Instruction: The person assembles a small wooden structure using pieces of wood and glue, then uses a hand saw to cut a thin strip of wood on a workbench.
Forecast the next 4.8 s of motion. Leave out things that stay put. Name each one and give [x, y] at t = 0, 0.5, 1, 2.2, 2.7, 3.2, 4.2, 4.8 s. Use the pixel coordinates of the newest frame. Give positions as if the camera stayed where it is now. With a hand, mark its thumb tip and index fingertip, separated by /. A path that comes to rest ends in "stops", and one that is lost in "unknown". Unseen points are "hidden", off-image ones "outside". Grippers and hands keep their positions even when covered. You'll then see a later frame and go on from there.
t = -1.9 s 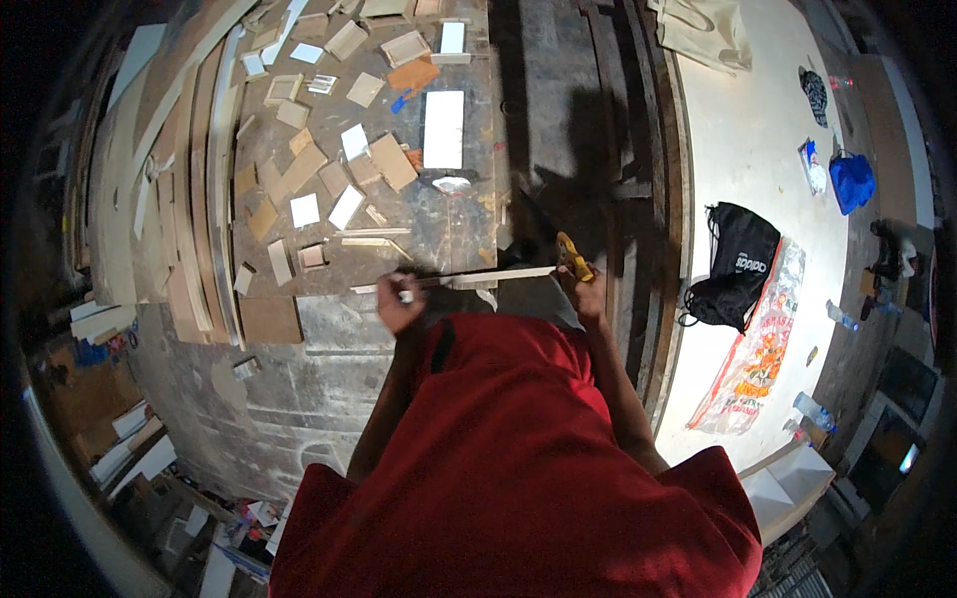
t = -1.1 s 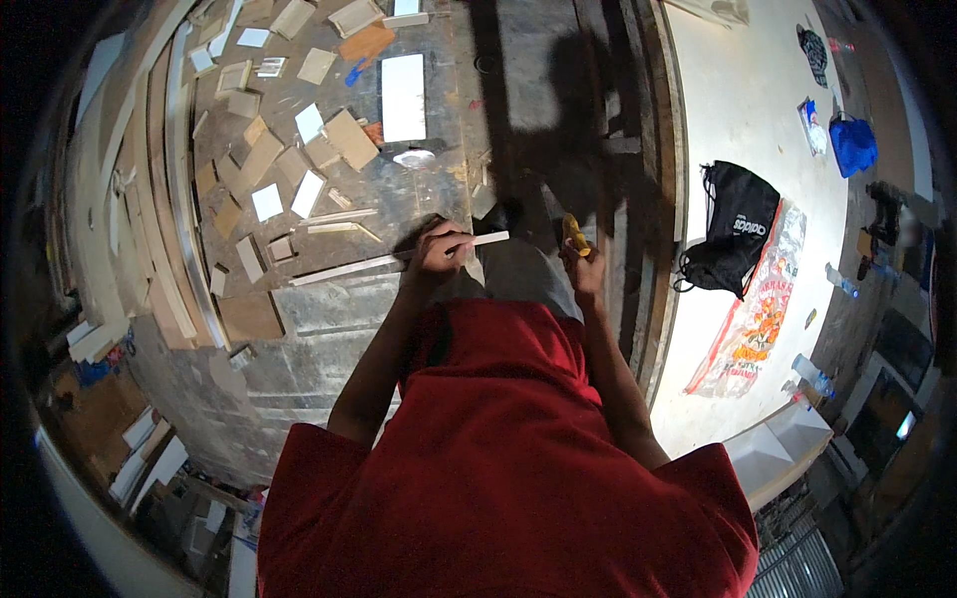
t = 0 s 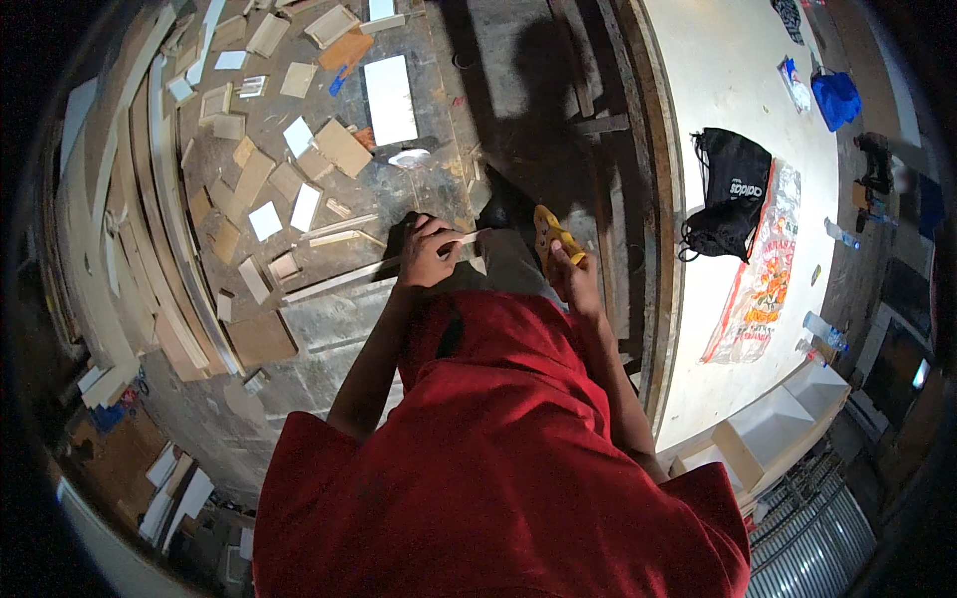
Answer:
hand saw with yellow handle: [544, 221] [556, 239] [500, 247] [481, 252] [483, 243] [484, 235] [483, 237] [486, 244]
right hand: [554, 243]/[553, 256] [557, 266]/[555, 273] [505, 306]/[507, 312] [487, 318]/[498, 323] [486, 299]/[497, 308] [490, 283]/[494, 289] [495, 283]/[498, 294] [489, 292]/[495, 295]

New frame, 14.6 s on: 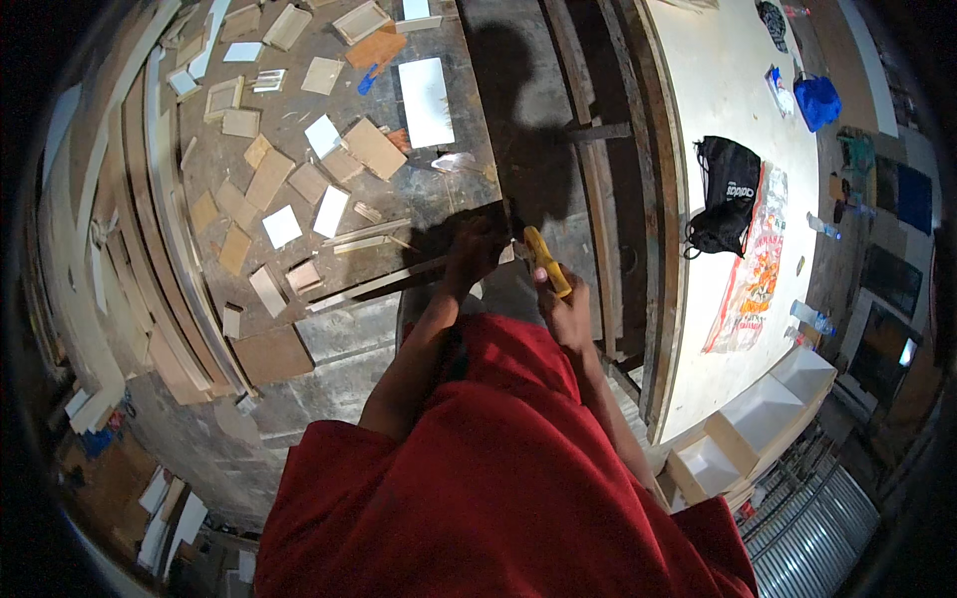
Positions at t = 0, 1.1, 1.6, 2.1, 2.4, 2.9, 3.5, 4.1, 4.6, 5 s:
hand saw with yellow handle: [528, 232] [532, 218] [528, 220] [565, 214] [583, 217] [641, 225] [442, 352] [174, 281] [131, 261] [153, 219]
long thin wooden strip: [411, 272] [414, 271] [413, 271] [416, 276] [415, 282] [232, 381] [163, 320] [159, 305] stops
small pale wood piece: hidden [521, 237] [520, 236] [552, 235] [562, 240] [610, 228] [493, 392] [232, 362] hidden hidden
left hand: [505, 242]/[507, 237] [507, 246]/[501, 241] [503, 247]/[498, 242] [504, 246]/[496, 236] [488, 243]/[483, 238] [265, 266]/[266, 254] [185, 265]/[184, 259] [220, 364]/[210, 341] [196, 368]/[199, 365] [211, 379]/[206, 369]
right hand: [538, 278]/[541, 292] [522, 236]/[525, 237] [519, 235]/[526, 240] [561, 233]/[565, 236] [570, 240]/[580, 246] [623, 233]/[631, 240] [503, 405]/[536, 396] [234, 354]/[234, 334] [170, 242]/[191, 245] [175, 155]/[179, 180]

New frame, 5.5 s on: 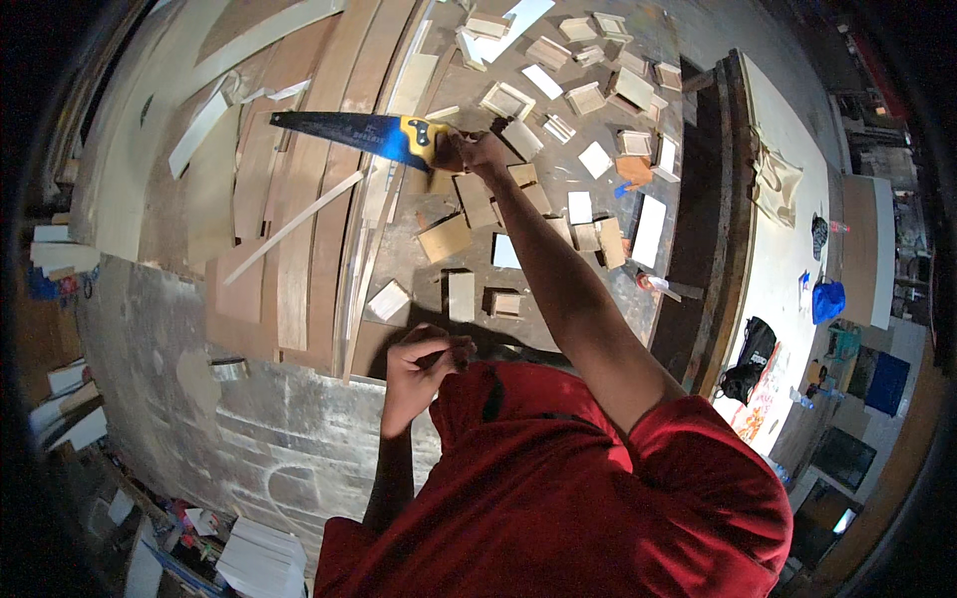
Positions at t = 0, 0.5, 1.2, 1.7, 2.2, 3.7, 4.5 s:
small pale wood piece: hidden [525, 318] [532, 314] [530, 309] [529, 309] [527, 305] [558, 357]
small pale wood piece: hidden hidden [463, 308] [439, 323] [438, 325] [452, 340] hidden
left hand: [454, 357]/[461, 342] [525, 323]/[521, 305] [484, 310]/[472, 301] [458, 321]/[447, 315] [458, 324]/[446, 318] [474, 340]/[459, 330] [549, 365]/[557, 342]
right hand: [450, 136]/[463, 140] [542, 322]/[533, 320] [530, 313]/[529, 313] [526, 310]/[528, 309] [525, 308]/[529, 305] [523, 306]/[526, 305] [567, 347]/[560, 348]

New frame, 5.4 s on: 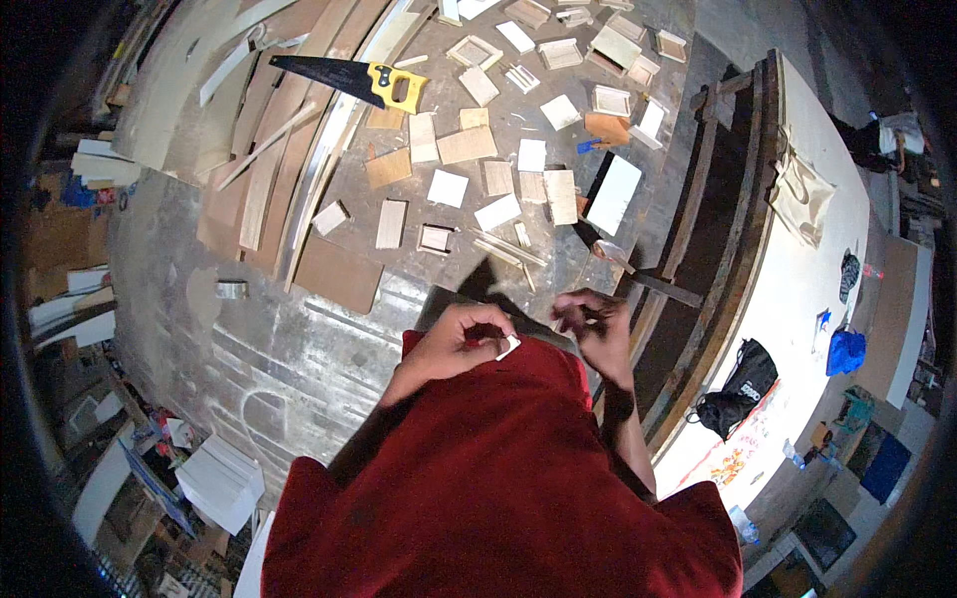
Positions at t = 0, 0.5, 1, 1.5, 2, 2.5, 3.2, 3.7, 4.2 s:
small pale wood piece: [507, 347] [516, 330] [514, 327] [506, 317] [528, 338] [530, 329] [545, 322] [548, 307] [611, 326]
flat glue spreader stick: [634, 272] [634, 272] [627, 261] [632, 264] [628, 268] [629, 266] [634, 266] [655, 264] [681, 325]
left hand: [501, 344]/[509, 339] [515, 330]/[514, 324] [511, 328]/[512, 312] [504, 320]/[500, 304] [524, 338]/[523, 326] [528, 330]/[526, 320] [544, 322]/[543, 314] [546, 311]/[549, 298] [599, 320]/[611, 290]
right hand: [558, 306]/[555, 311] [624, 278]/[651, 266] [634, 260]/[635, 255] [641, 271]/[642, 267] [631, 278]/[634, 268] [642, 279]/[641, 267] [648, 272]/[648, 266] [686, 275]/[678, 277] [727, 336]/[706, 312]

